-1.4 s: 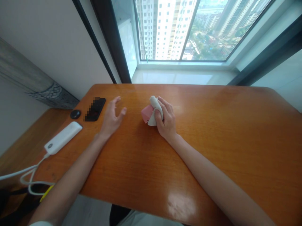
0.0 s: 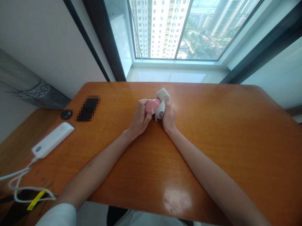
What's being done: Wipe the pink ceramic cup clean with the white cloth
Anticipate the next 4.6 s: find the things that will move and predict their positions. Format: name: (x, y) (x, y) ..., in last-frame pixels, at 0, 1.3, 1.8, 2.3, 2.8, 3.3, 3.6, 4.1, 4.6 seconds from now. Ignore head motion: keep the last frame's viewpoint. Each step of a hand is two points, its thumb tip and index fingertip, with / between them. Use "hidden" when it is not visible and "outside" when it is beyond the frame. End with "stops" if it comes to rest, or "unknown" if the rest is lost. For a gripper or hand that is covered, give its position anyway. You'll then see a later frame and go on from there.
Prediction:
pink ceramic cup: (152, 107) (151, 111) (153, 109) (147, 113) (148, 113) (153, 110) (149, 111) stops
white cloth: (162, 102) (159, 105) (164, 103) (154, 105) (154, 105) (165, 103) (157, 104) (161, 104) (162, 104)
left hand: (152, 111)/(151, 102) (155, 117)/(151, 103) (155, 118)/(151, 103) (155, 118)/(151, 104) (155, 118)/(151, 104) (155, 118)/(150, 103) (155, 117)/(150, 104) (155, 118)/(151, 104) (152, 114)/(147, 105)
right hand: (168, 98)/(158, 106) (163, 105)/(155, 101) (167, 103)/(158, 103) (156, 110)/(150, 102) (158, 108)/(151, 101) (170, 102)/(159, 104) (162, 107)/(153, 103) (165, 106)/(157, 99) (167, 103)/(157, 105)

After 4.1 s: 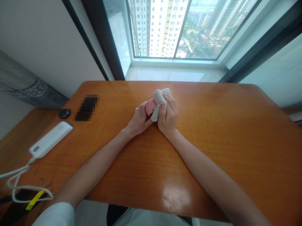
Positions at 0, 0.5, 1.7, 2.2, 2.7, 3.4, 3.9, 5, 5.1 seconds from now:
pink ceramic cup: (151, 108) (150, 108) (150, 109) (145, 111) (145, 110) (147, 108) (152, 107) stops
white cloth: (159, 102) (161, 103) (161, 103) (153, 104) (152, 104) (154, 106) (165, 102) (163, 101) (161, 101)
left hand: (154, 117)/(150, 103) (151, 113)/(146, 104) (152, 113)/(146, 104) (150, 113)/(146, 105) (151, 112)/(145, 105) (152, 114)/(149, 104) (149, 114)/(147, 103) (151, 114)/(146, 102) (153, 114)/(148, 103)
right hand: (164, 105)/(156, 98) (166, 102)/(156, 104) (166, 101)/(156, 103) (158, 109)/(149, 102) (158, 107)/(149, 104) (146, 113)/(151, 97) (167, 100)/(161, 108) (166, 100)/(159, 104) (163, 104)/(159, 98)

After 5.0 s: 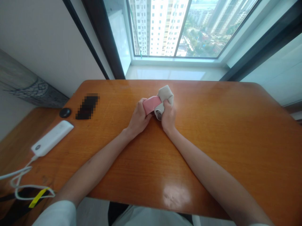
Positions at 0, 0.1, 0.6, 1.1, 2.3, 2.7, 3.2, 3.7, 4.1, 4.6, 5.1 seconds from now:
pink ceramic cup: (151, 105) (151, 106) (150, 106) (149, 105) (142, 110) (137, 102) (142, 102) (153, 104) (156, 107) stops
white cloth: (164, 100) (162, 100) (163, 99) (161, 100) (149, 104) (151, 108) (155, 108) (168, 102) (172, 102) (186, 108) (163, 148)
left hand: (151, 113)/(147, 101) (153, 113)/(148, 102) (149, 109)/(147, 101) (150, 109)/(148, 103) (140, 102)/(141, 100) (133, 99)/(134, 96) (140, 99)/(135, 97) (155, 111)/(148, 96) (158, 119)/(150, 100) (157, 118)/(148, 101) (156, 118)/(148, 102)
right hand: (167, 99)/(160, 103) (163, 103)/(159, 97) (164, 101)/(156, 102) (160, 105)/(154, 101) (150, 115)/(145, 100) (153, 116)/(146, 105) (156, 111)/(153, 113) (172, 101)/(166, 109) (176, 100)/(172, 109) (198, 105)/(195, 107) (194, 142)/(196, 131)

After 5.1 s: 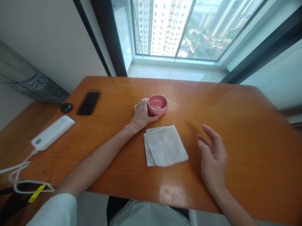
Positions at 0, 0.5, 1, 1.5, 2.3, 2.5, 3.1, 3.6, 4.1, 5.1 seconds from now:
white cloth: (165, 146) (160, 149) (162, 147) (157, 149) stops
right hand: (196, 140)/(198, 129) (154, 138)/(148, 134) (160, 130)/(155, 129) (144, 156)/(140, 138) (177, 106)/(182, 99) (177, 106)/(182, 99) (177, 106)/(182, 99) (179, 112)/(176, 102) stops

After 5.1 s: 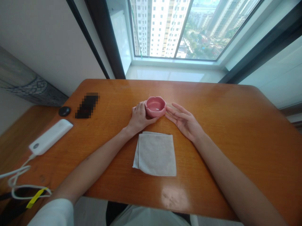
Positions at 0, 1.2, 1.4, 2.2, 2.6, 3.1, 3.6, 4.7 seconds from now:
pink ceramic cup: (155, 107) (155, 107) (155, 107) (195, 103) (241, 108) stops
white cloth: (156, 154) (156, 154) (156, 154) (156, 154) (156, 154) (155, 152) (240, 143) (275, 157)
left hand: (157, 118)/(149, 102) (157, 118)/(149, 102) (157, 117)/(149, 102) (155, 116)/(158, 107) (155, 116)/(157, 109) (154, 115)/(157, 109) (155, 115)/(158, 110) (155, 118)/(158, 112)
right hand: (174, 114)/(173, 105) (172, 115)/(172, 108) (165, 115)/(163, 105) (191, 111)/(192, 107) (231, 114)/(239, 100) (142, 166)/(138, 145) (227, 142)/(232, 128) (167, 118)/(170, 107)

